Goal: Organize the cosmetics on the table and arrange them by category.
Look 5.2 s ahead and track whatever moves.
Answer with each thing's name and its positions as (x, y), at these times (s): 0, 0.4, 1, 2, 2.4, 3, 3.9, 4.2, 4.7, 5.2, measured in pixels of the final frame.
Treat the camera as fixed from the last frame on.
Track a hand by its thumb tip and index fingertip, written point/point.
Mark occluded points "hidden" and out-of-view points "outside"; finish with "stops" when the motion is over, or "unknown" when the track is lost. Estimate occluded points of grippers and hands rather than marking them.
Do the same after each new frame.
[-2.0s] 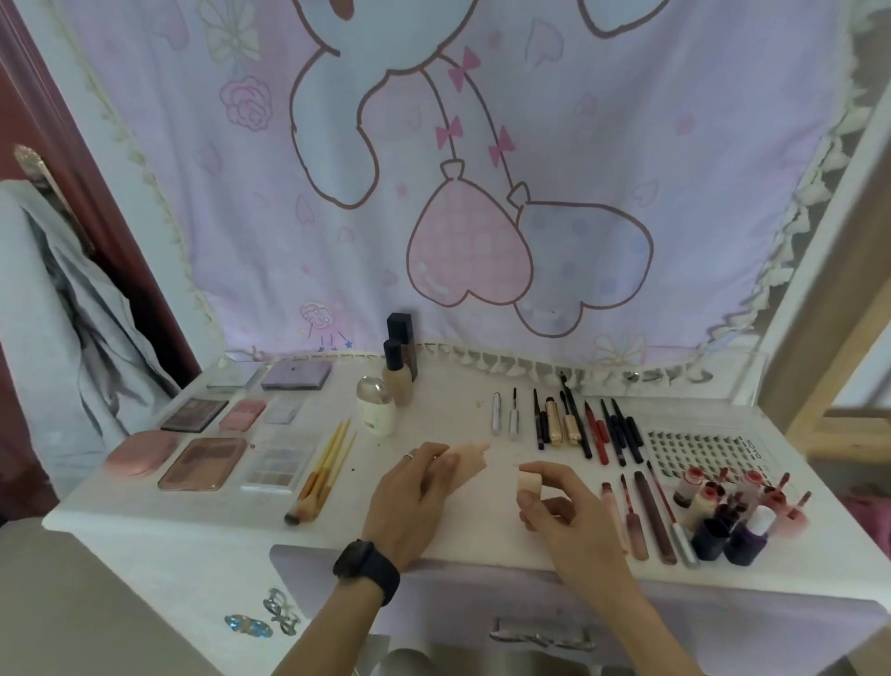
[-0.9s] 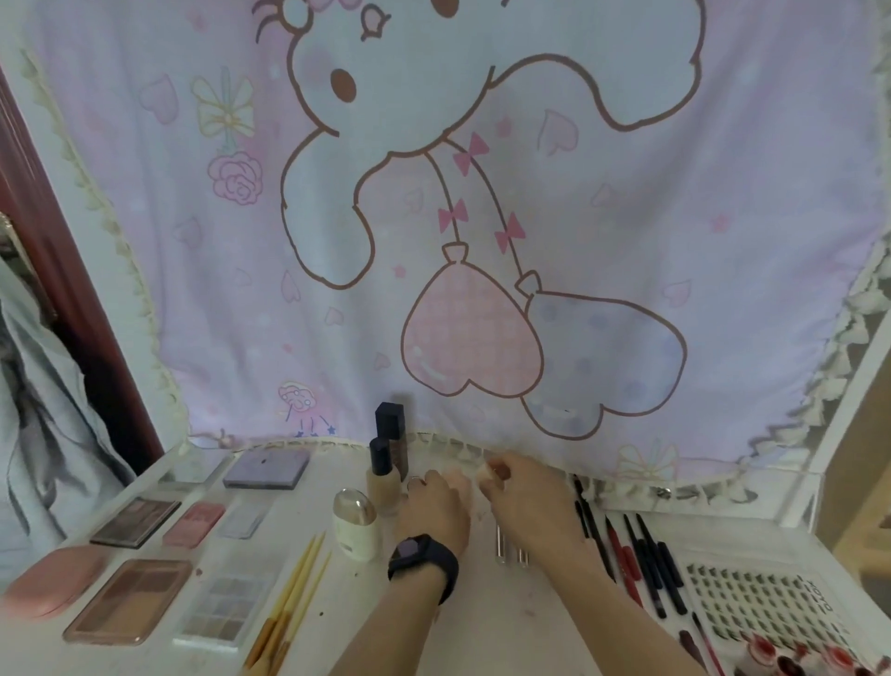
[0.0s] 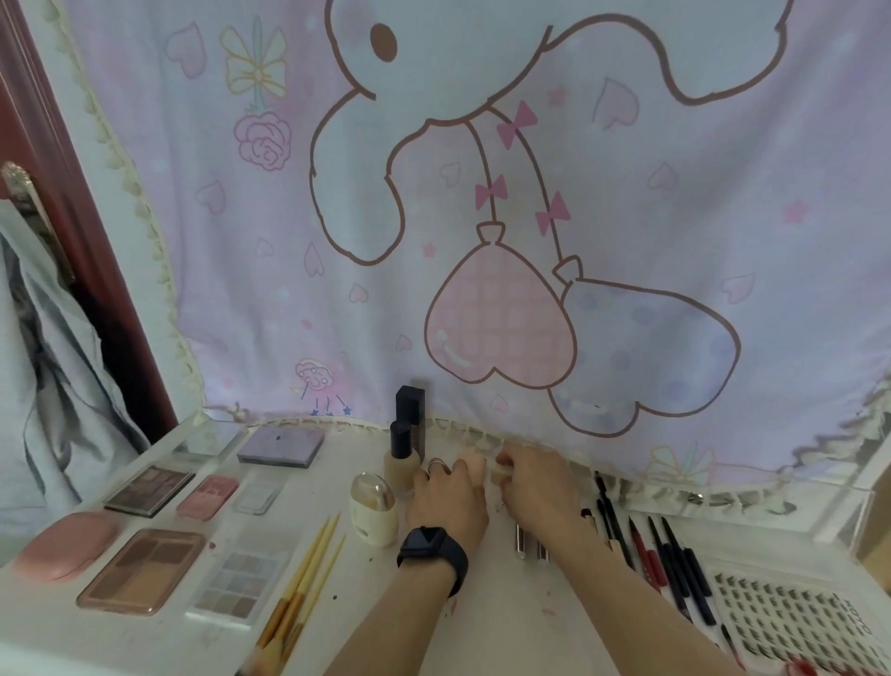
cream oval bottle: (374, 523) (374, 523) (374, 523) (392, 537) outside outside outside (494, 667) (499, 675) (444, 567)
clear domed cap: (372, 491) (372, 491) (372, 491) (393, 503) outside outside outside outside outside outside
left hand: (475, 475)/(462, 470) (481, 478)/(469, 471) (403, 566)/(402, 539) (423, 536)/(379, 507) outside/(523, 638) (523, 672)/(517, 633) (471, 629)/(492, 661) (465, 623)/(488, 660) (468, 624)/(492, 660) (437, 549)/(446, 534)
right hand: (512, 478)/(499, 462) (517, 484)/(503, 444) (509, 656)/(497, 616) outside outside/(551, 673) (569, 642)/outside outside/(554, 624) outside/(537, 649) outside/(549, 652) outside/(544, 658)

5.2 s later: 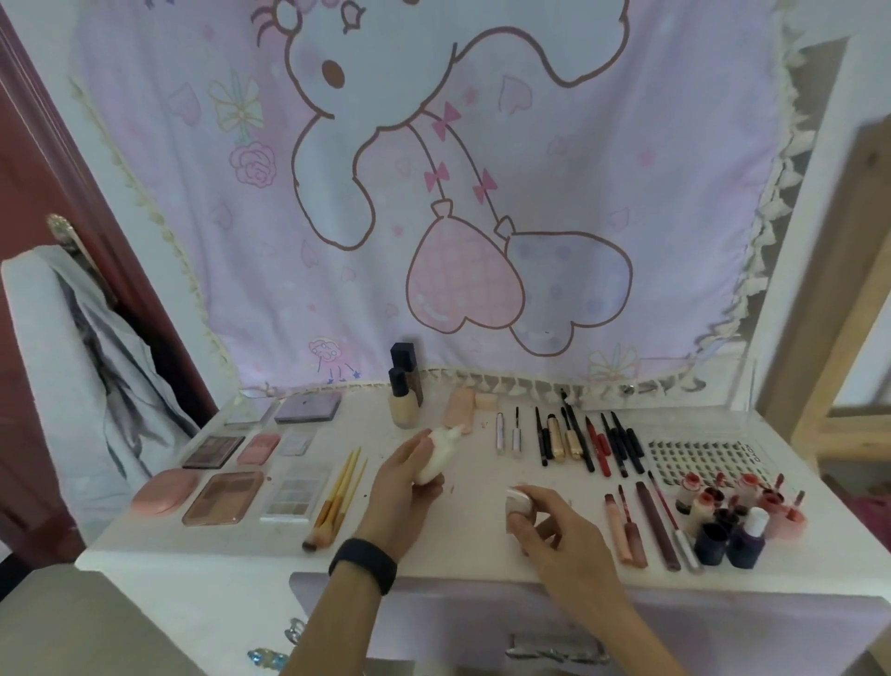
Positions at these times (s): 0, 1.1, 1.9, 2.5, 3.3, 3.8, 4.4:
cream oval bottle: (437, 454) (437, 428) (447, 428) (454, 430) stops
clear domed cap: (519, 507) (484, 425) (487, 439) stops
beige foundation bottle: (404, 410) (404, 410) (404, 410) (404, 410) (404, 410) (402, 410) (416, 473)
round black applicator cap: (398, 382) (398, 382) (398, 382) (398, 382) (398, 382) (398, 382) (448, 443)
left hand: (428, 440)/(437, 435) (444, 436)/(434, 415) (452, 437)/(440, 411) (434, 444)/(423, 410) (415, 398)/(377, 390) (410, 394)/(393, 411) (441, 477)/(417, 456)
right hand: (510, 516)/(509, 494) (474, 425)/(475, 419) (495, 431)/(484, 417) (497, 442)/(489, 416) (493, 538)/(495, 516) (494, 540)/(493, 516) (493, 522)/(490, 507)

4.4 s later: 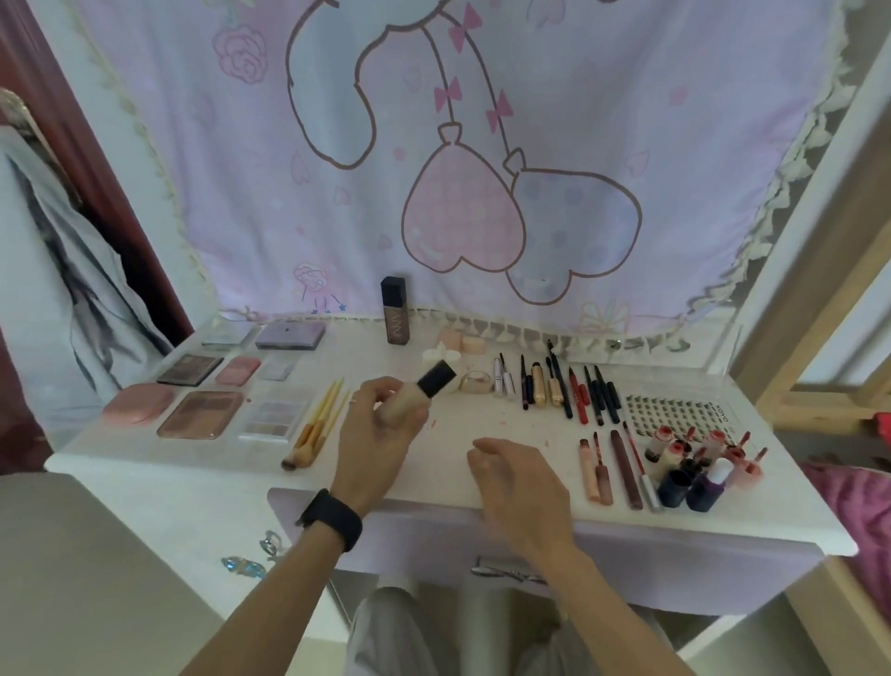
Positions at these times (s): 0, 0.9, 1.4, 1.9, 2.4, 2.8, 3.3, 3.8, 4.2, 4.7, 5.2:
beige foundation bottle: (401, 404) (469, 446) (467, 448) (467, 450) (468, 451) (469, 451) (463, 449) (446, 429) (412, 409) (401, 370) (435, 393)
round black applicator cap: (436, 378) (498, 444) (496, 445) (498, 449) (504, 448) (505, 450) (505, 444) (508, 413) (514, 397) (501, 409) (481, 401)
left hand: (425, 410)/(403, 388) (458, 410)/(454, 444) (451, 408)/(452, 443) (449, 411)/(457, 442) (449, 411)/(456, 444) (450, 412)/(459, 443) (445, 410)/(452, 443) (428, 385)/(438, 426) (387, 369)/(416, 398) (418, 376)/(416, 353) (449, 405)/(439, 374)
right hand: (473, 454)/(470, 442) (500, 422)/(511, 475) (505, 423)/(505, 454) (504, 431)/(499, 441) (504, 451)/(501, 424) (504, 455)/(501, 429) (500, 454)/(494, 435) (512, 425)/(495, 397) (511, 412)/(496, 387) (488, 418)/(498, 404) (474, 407)/(482, 394)

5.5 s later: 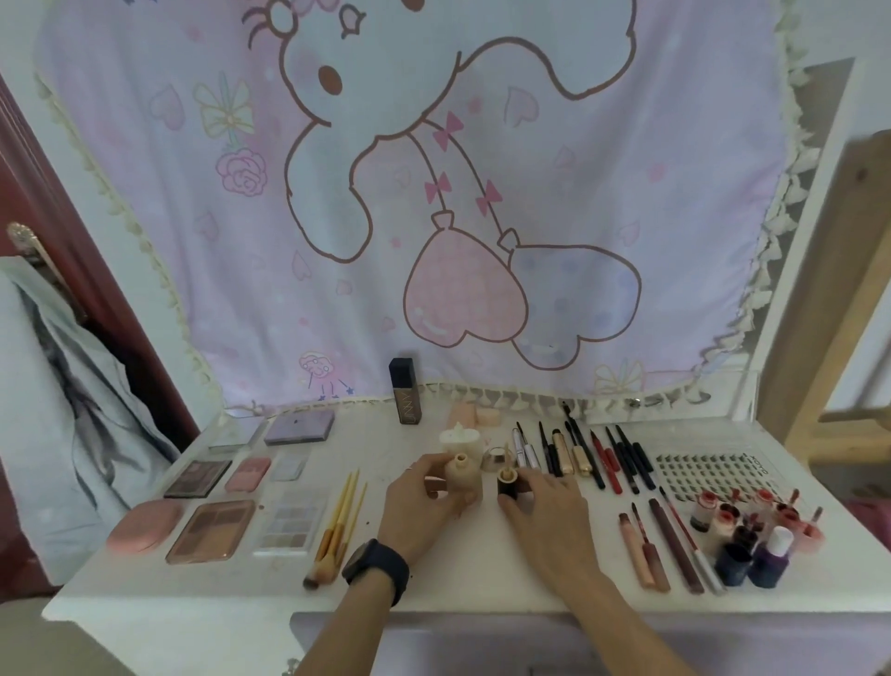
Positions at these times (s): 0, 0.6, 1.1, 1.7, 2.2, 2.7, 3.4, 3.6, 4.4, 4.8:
square brown foundation bottle: (408, 406) (408, 406) (408, 406) (407, 400) (379, 400) (448, 519) (506, 536) (502, 542) (488, 543) (484, 524)
square black cap: (402, 372) (402, 372) (402, 372) (400, 373) (348, 369) (468, 475) (549, 518) (542, 525) (532, 528) (530, 505)
left hand: (473, 494)/(459, 459) (471, 494)/(450, 454) (399, 445)/(382, 414) (419, 396)/(397, 389) (372, 384)/(369, 390) (470, 515)/(448, 484) (526, 533)/(505, 508) (504, 523)/(502, 521) (484, 527)/(489, 525) (491, 504)/(486, 501)
right hand: (502, 490)/(510, 468) (502, 497)/(517, 469) (483, 567)/(479, 547) (480, 573)/(476, 543) (478, 574)/(474, 543) (515, 528)/(497, 522) (530, 496)/(530, 529) (528, 503)/(521, 531) (516, 497)/(529, 542) (517, 472)/(526, 518)

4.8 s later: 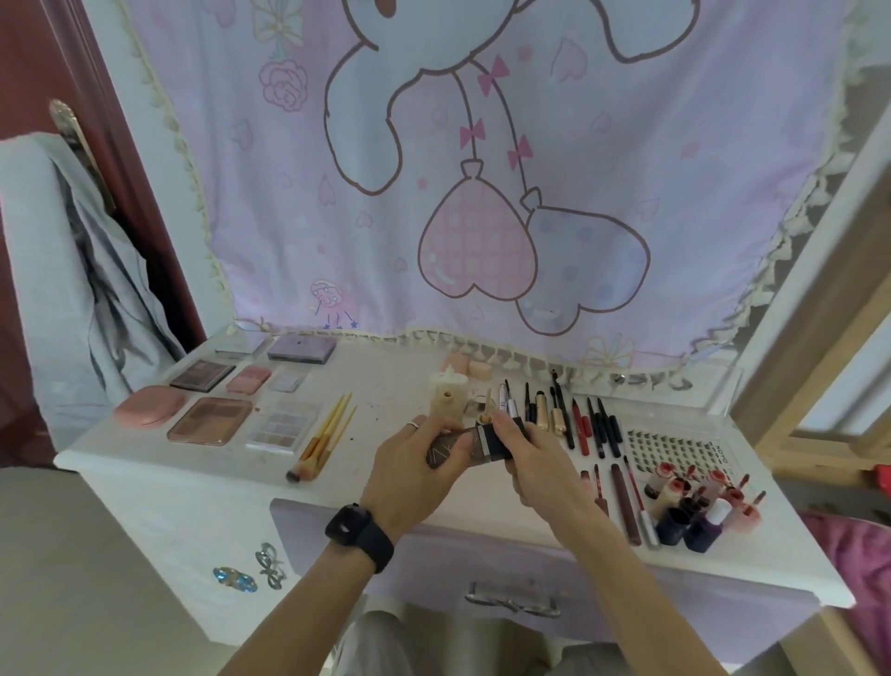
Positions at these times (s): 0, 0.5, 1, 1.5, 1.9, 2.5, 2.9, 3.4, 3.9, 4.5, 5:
square brown foundation bottle: (457, 447) (462, 427) (441, 394) (414, 445) (434, 451) stops
square black cap: (501, 439) (509, 411) (553, 373) (498, 454) (484, 457) (488, 463) stops
left hand: (466, 432)/(462, 430) (501, 438)/(496, 422) (470, 412)/(457, 400) (431, 446)/(427, 428) (448, 452)/(445, 429) (446, 470)/(439, 447) (450, 473)/(446, 447) (442, 475)/(438, 439) (269, 447)/(264, 419) (285, 451)/(283, 426) (299, 442)/(282, 427)
right hand: (495, 409)/(495, 451) (493, 393)/(504, 422) (546, 374)/(532, 361) (486, 465)/(499, 446) (478, 468)/(482, 440) (485, 476)/(491, 449) (485, 478)/(494, 450) (484, 480)/(497, 442) (396, 560)/(391, 527) (347, 505)/(357, 474) (347, 504)/(352, 463)

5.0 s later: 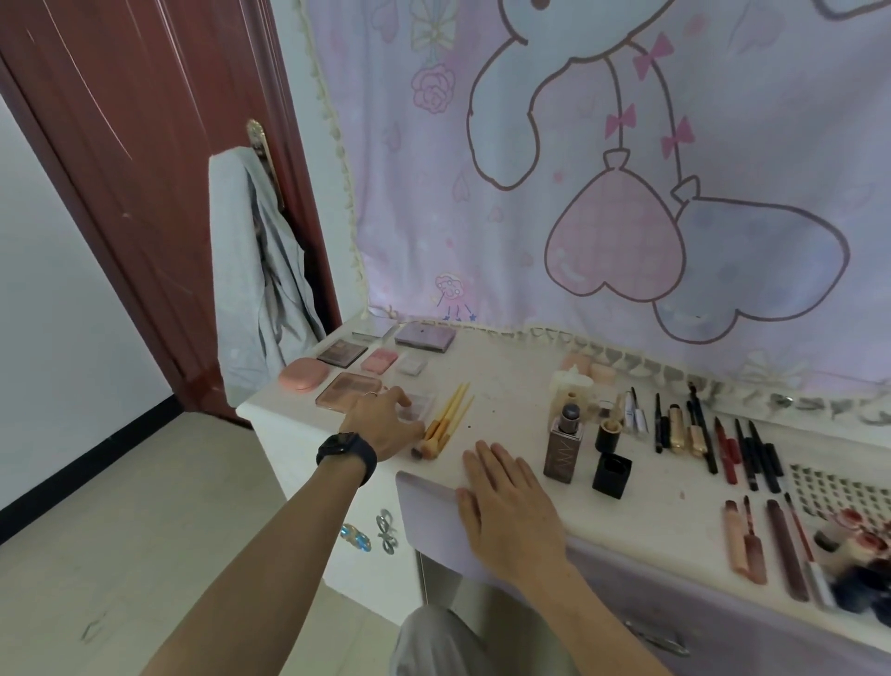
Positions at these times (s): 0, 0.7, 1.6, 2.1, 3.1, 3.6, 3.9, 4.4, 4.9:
clear eyeshadow palette: (412, 408) (463, 475) (499, 514) (502, 511) (443, 473) (399, 388) (431, 350) (476, 338) (482, 346)
left hand: (422, 423)/(407, 407) (459, 517)/(451, 437) (520, 560)/(502, 472) (511, 550)/(491, 473) (435, 515)/(440, 417) (417, 410)/(393, 356) (443, 367)/(418, 331) (491, 351)/(465, 329) (494, 351)/(465, 337)
right hand: (465, 487)/(470, 450) (489, 466)/(486, 462) (502, 512)/(496, 507) (519, 496)/(501, 513) (477, 425)/(445, 444) (459, 437)/(462, 419) (453, 470)/(464, 454) (455, 467)/(469, 446) (462, 456)/(477, 432)

